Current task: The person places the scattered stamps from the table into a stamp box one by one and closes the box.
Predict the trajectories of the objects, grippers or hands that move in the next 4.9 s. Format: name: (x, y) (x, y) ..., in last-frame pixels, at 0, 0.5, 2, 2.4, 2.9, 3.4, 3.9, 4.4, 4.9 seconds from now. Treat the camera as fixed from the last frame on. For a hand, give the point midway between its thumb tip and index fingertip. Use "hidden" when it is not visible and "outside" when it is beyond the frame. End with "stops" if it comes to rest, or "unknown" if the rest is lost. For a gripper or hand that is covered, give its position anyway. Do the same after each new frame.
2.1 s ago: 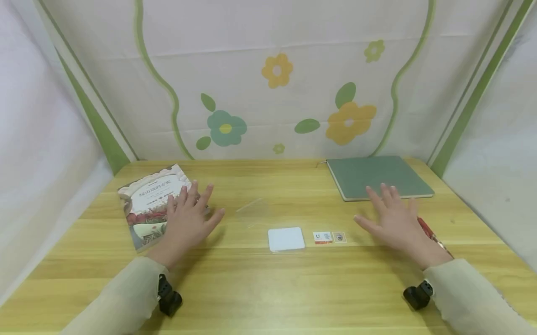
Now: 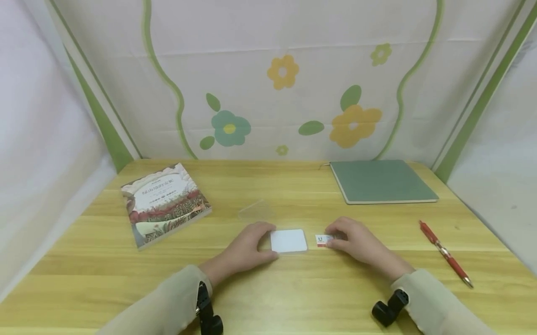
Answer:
white stamp with red stripe: (324, 240) (323, 239) (323, 236) (325, 232) (324, 228) (310, 231) (294, 235) (284, 240) (281, 241)
right hand: (327, 240) (328, 240) (328, 236) (328, 229) (328, 225) (314, 229) (298, 231) (287, 236) (284, 238)

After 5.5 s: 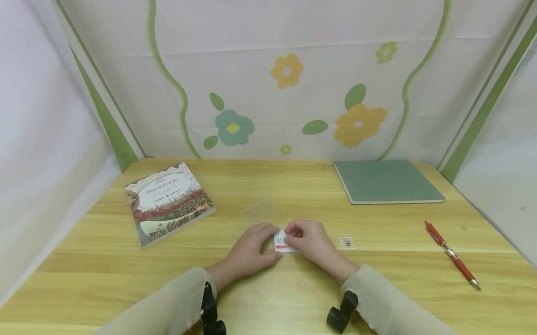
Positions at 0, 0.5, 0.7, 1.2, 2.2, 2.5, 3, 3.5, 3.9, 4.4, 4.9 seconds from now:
right hand: (285, 239) (286, 240) (286, 241) (289, 238) (319, 231) (327, 232) (343, 234) (351, 240) stops

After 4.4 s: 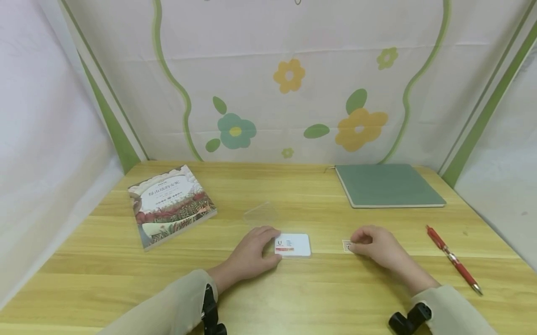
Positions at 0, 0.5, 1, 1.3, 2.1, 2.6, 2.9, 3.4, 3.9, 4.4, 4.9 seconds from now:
small tan stamp: (349, 246) (349, 245) (346, 242) (342, 240) (322, 241) (311, 242) (306, 242) (302, 243) stops
right hand: (351, 246) (353, 246) (351, 241) (346, 240) (326, 239) (314, 241) (309, 241) (305, 241) stops

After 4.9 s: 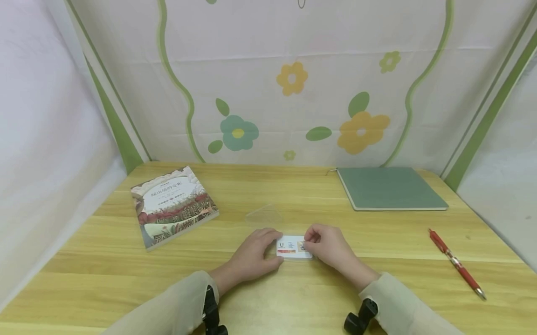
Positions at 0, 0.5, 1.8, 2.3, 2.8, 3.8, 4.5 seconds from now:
left hand: (283, 250) (283, 249) (260, 218) (254, 216) (255, 220) (256, 223) (261, 226)
right hand: (305, 245) (306, 245) (298, 215) (283, 205) (276, 211) (274, 217) (282, 220)

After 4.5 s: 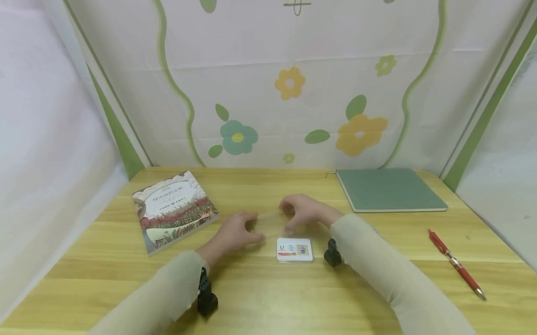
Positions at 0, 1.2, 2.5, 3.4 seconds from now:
clear plastic box lid: (271, 223) (292, 240) (294, 249) (294, 250)
left hand: (261, 229) (280, 241) (284, 253) (284, 254)
right hand: (282, 222) (304, 242) (306, 253) (307, 257)

